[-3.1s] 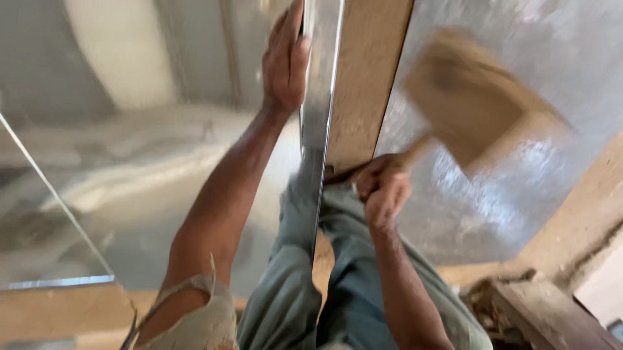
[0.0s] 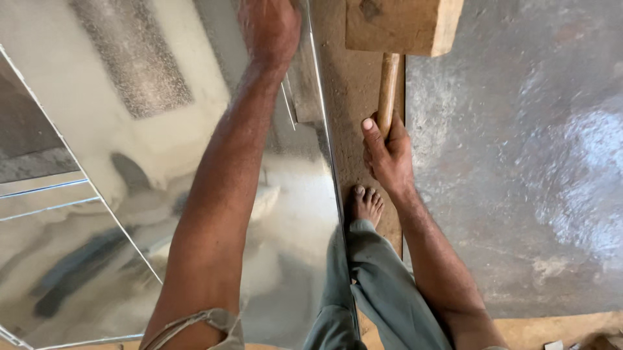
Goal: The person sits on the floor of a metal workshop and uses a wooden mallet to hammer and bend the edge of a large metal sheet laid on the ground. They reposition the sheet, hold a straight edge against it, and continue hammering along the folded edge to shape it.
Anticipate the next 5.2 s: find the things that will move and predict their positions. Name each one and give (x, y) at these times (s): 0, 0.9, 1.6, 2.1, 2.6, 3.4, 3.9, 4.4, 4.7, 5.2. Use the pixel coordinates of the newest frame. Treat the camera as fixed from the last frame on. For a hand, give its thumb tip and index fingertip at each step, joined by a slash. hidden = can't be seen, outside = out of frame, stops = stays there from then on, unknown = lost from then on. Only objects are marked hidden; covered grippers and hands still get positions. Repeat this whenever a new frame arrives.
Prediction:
wooden mallet: (397, 44) hidden outside outside outside (369, 13) outside (405, 210) outside (419, 316)
metal straight edge bar: hidden (295, 28) (303, 48) (304, 54) (303, 69) (297, 61) (294, 65) (303, 213) (307, 272) outside
right hand: (367, 122)/(370, 126) outside outside outside outside (390, 99)/(379, 110) (456, 101)/(420, 111) (404, 275)/(409, 280) outside (423, 327)/(424, 320)

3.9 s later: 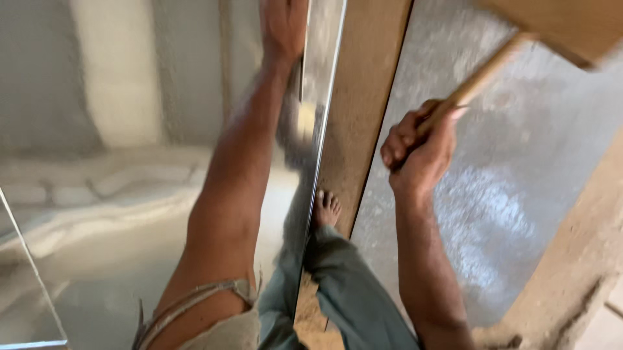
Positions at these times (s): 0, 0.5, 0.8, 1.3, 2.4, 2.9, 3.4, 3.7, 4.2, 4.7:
wooden mallet: (531, 34) (368, 216) outside (349, 324) (326, 316) (326, 316) (326, 316) (326, 316) (326, 316) hidden
large shiny metal sheet: (146, 156) (146, 156) (146, 156) (146, 156) (132, 144) (131, 192) (186, 192) (251, 206) (265, 239) (281, 224)
metal straight edge bar: (317, 49) (278, 200) (261, 266) outside hidden outside outside outside outside hidden
right hand: (444, 123)/(410, 126) (354, 278)/(356, 284) outside (350, 336)/(350, 331) (216, 328)/(217, 319) (386, 336)/(394, 337) (402, 292)/(402, 290) outside (449, 349)/(440, 347) outside

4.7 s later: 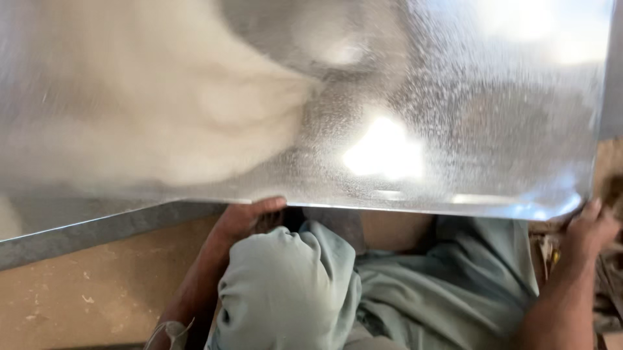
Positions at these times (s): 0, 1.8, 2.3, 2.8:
wooden mallet: hidden (447, 115) (466, 161) (421, 262)
large shiny metal sheet: (302, 102) (411, 73) (427, 80) (445, 97)
right hand: (600, 198)/(588, 197) (410, 145)/(419, 140) (419, 181)/(434, 182) (374, 225)/(376, 230)

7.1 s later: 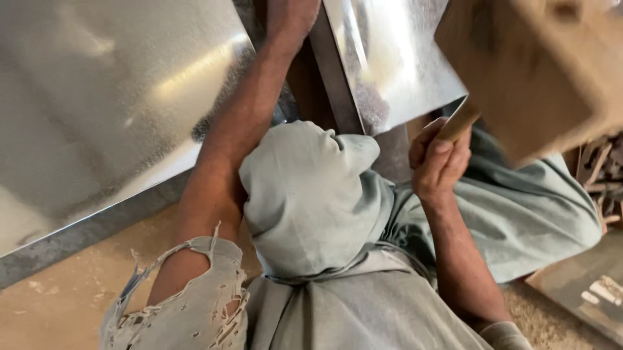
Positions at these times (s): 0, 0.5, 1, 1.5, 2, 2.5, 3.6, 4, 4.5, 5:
wooden mallet: (511, 83) (449, 47) (559, 146) (401, 23) outside outside (445, 121) (438, 112) (420, 127) (415, 117)
large shiny metal sheet: hidden hidden hidden (462, 4) (421, 17) outside outside outside outside outside
right hand: (434, 121)/(423, 119) (429, 141)/(417, 151) (455, 166)/(440, 152) (409, 100)/(412, 101) (419, 71)/(414, 77) (419, 2)/(409, 23) (431, 151)/(439, 159) (416, 84)/(404, 91) (447, 24)/(438, 41) outside/(393, 5)

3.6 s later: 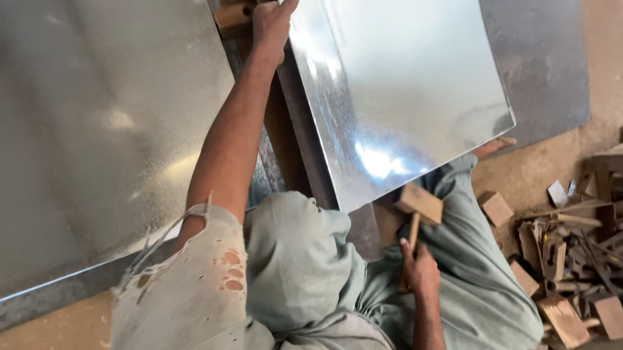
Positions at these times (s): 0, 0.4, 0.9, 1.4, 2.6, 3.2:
wooden mallet: (417, 214) (409, 205) (394, 216) (388, 207) (410, 205) (394, 203)
large shiny metal sheet: (399, 83) (378, 61) (259, 81) (212, 83) (138, 128) (172, 129)
metal straight edge bar: outside outside outside outside outside (150, 155)
left hand: outside/(289, 21) (271, 13)/(268, 43) (222, 171)/(234, 180) (197, 214)/(208, 218) (160, 339)/outside (195, 170)/(144, 166)
right hand: (404, 238)/(413, 245) (388, 182)/(379, 186) (406, 142)/(402, 152) (366, 111)/(367, 127) (334, 110)/(338, 89) (372, 222)/(385, 229)

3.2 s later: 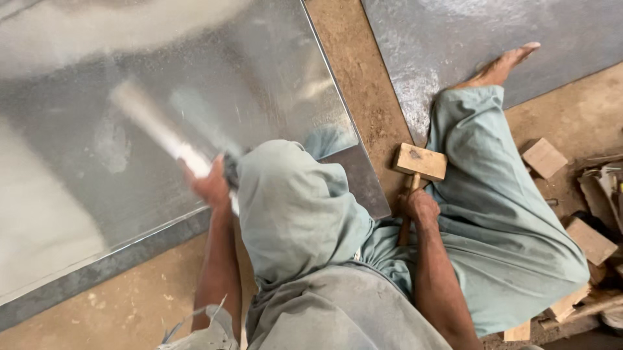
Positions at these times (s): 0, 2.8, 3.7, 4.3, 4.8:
wooden mallet: (418, 173) (385, 92) outside (325, 17) outside
metal straight edge bar: (175, 144) (326, 103) (307, 66) (304, 69) (311, 75)
left hand: (219, 157)/(180, 157) (324, 69)/(303, 44) (333, 60)/(304, 31) (345, 92)/(299, 51) (344, 87)/(295, 48)
right hand: (397, 195)/(414, 202) (397, 146)/(394, 149) (342, 30)/(341, 31) (360, 64)/(362, 73) (394, 80)/(386, 92)

